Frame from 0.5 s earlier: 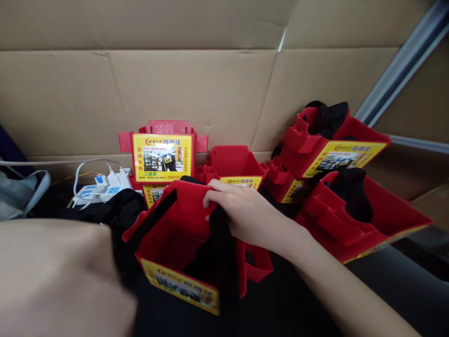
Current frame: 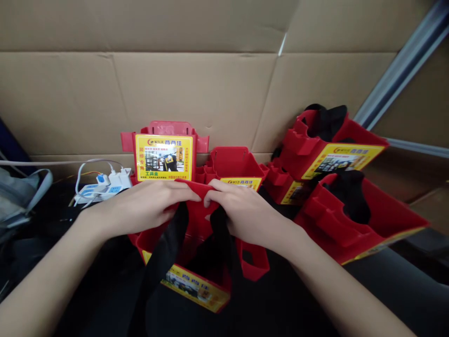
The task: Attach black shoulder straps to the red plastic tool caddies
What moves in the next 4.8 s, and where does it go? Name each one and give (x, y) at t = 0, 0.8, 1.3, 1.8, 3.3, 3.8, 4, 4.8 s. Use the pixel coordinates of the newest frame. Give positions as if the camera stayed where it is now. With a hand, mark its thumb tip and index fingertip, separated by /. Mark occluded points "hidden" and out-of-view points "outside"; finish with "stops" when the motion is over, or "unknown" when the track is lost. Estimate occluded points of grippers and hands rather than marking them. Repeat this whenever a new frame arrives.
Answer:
red plastic tool caddy with yellow label: (195, 248) (196, 243) (205, 232) (193, 242) (186, 258) stops
black shoulder strap: (175, 239) (193, 217) (215, 228) (200, 215) (217, 233) (217, 226) (224, 224) (240, 225)
left hand: (173, 201)/(198, 203) (176, 179)/(185, 161) (193, 251)/(218, 234) (189, 190)/(193, 170) (174, 190)/(182, 195) stops
right hand: (232, 216)/(210, 208) (210, 184)/(218, 181) (226, 200)/(239, 207) (219, 212)/(224, 214) (239, 203)/(231, 210) (231, 207)/(220, 213) (243, 207)/(232, 203) (236, 207)/(231, 200)

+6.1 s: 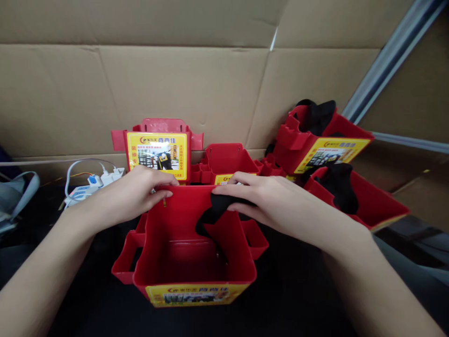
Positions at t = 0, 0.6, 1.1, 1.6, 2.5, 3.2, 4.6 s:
red plastic tool caddy with yellow label: (192, 247) (192, 247) (208, 244) (372, 150) (246, 137) (240, 139) (240, 139)
black shoulder strap: (221, 206) (344, 178) (263, 231) (268, 259) (257, 250) (280, 245) (115, 232)
red plastic tool caddy with yellow label: (361, 198) (361, 198) (361, 198) (361, 198) (361, 198) (361, 198) (342, 225)
left hand: (164, 191)/(174, 193) (165, 191)/(174, 193) (193, 267)/(207, 234) (286, 197)/(306, 197) (244, 143)/(256, 134) (287, 238)/(290, 196) (81, 262)/(123, 217)
right hand: (235, 200)/(217, 192) (313, 114)/(316, 121) (257, 208)/(248, 206) (248, 248)/(237, 228) (251, 251)/(237, 229) (273, 221)/(260, 206) (299, 233)/(303, 221)

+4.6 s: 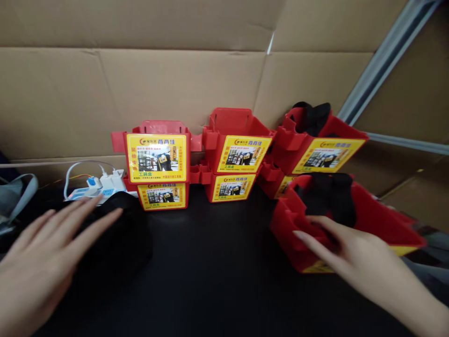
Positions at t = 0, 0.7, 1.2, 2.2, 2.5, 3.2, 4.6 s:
red plastic tool caddy with yellow label: (340, 225) (216, 238) (203, 249) (212, 249) stops
black shoulder strap: (330, 197) (207, 196) (199, 213) (239, 195) (229, 180) (207, 212) (206, 209)
left hand: (81, 264)/(124, 219) (191, 211)/(207, 182) (175, 205)/(203, 177) (232, 221)/(222, 197) (217, 200)/(207, 205) (200, 202)/(197, 189) (201, 203)/(184, 206)
right hand: (299, 233)/(302, 222) (209, 236)/(207, 232) (230, 250)/(208, 250) (257, 154)/(264, 144) (264, 149)/(254, 140) (216, 196)/(205, 190) (211, 214)/(201, 197)

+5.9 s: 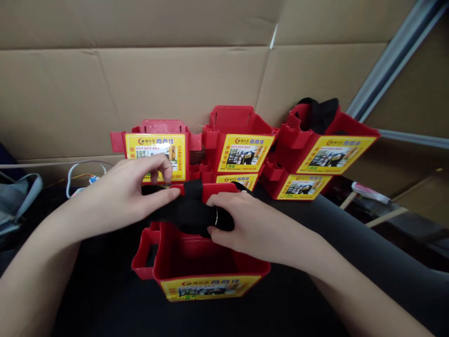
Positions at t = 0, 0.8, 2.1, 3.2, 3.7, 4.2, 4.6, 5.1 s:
red plastic tool caddy with yellow label: (209, 253) (209, 253) (209, 253) (209, 253) (214, 251) (223, 253) (219, 249) (223, 265)
black shoulder strap: (195, 211) (197, 216) (263, 178) (218, 205) (214, 220) (260, 214) (222, 217) (259, 244)
left hand: (178, 190)/(171, 183) (183, 218)/(177, 210) (176, 212)/(165, 210) (181, 158)/(183, 150) (199, 188)/(206, 181) (187, 193)/(187, 195) (188, 196)/(181, 201) (195, 202)/(185, 207)
right hand: (213, 228)/(210, 221) (220, 218)/(204, 208) unknown

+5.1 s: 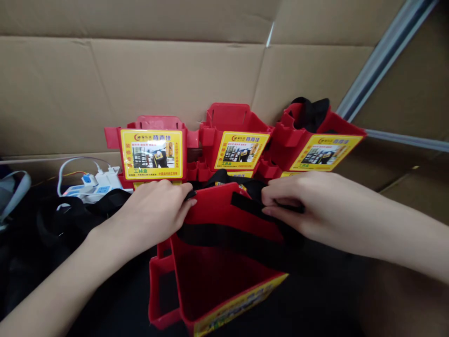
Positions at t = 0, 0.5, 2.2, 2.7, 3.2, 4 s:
red plastic tool caddy with yellow label: (221, 260) (219, 261) (222, 260) (226, 242) (204, 226) (206, 237)
black shoulder strap: (256, 239) (282, 238) (253, 202) hidden hidden (257, 233)
left hand: (193, 199)/(183, 204) (187, 194)/(184, 185) (199, 198)/(191, 205) (194, 192)/(186, 195) (178, 184)/(174, 186) (190, 191)/(189, 194)
right hand: (271, 208)/(284, 218) (366, 249)/(345, 260) (186, 225)/(188, 238) unknown

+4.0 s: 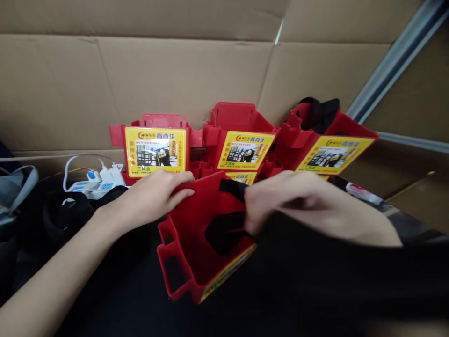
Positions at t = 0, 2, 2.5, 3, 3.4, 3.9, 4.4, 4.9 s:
red plastic tool caddy with yellow label: (207, 236) (184, 254) (182, 254) (187, 251) (186, 251) (197, 249) (201, 249) (196, 252)
black shoulder strap: (260, 234) (194, 235) (193, 234) (182, 217) (220, 231) (201, 204) (203, 204) (221, 201)
left hand: (192, 190)/(191, 193) (183, 194)/(177, 200) (181, 194)/(175, 200) (181, 193)/(183, 197) (181, 194)/(174, 199) (183, 193)/(179, 198) (188, 194)/(180, 199) (188, 195)/(189, 197)
right hand: (260, 216)/(247, 229) (237, 215)/(223, 205) (225, 210)/(221, 215) (232, 213)/(220, 206) (248, 210)/(240, 207) (231, 200)/(231, 203) (241, 194)/(237, 195) (240, 202)/(227, 194)

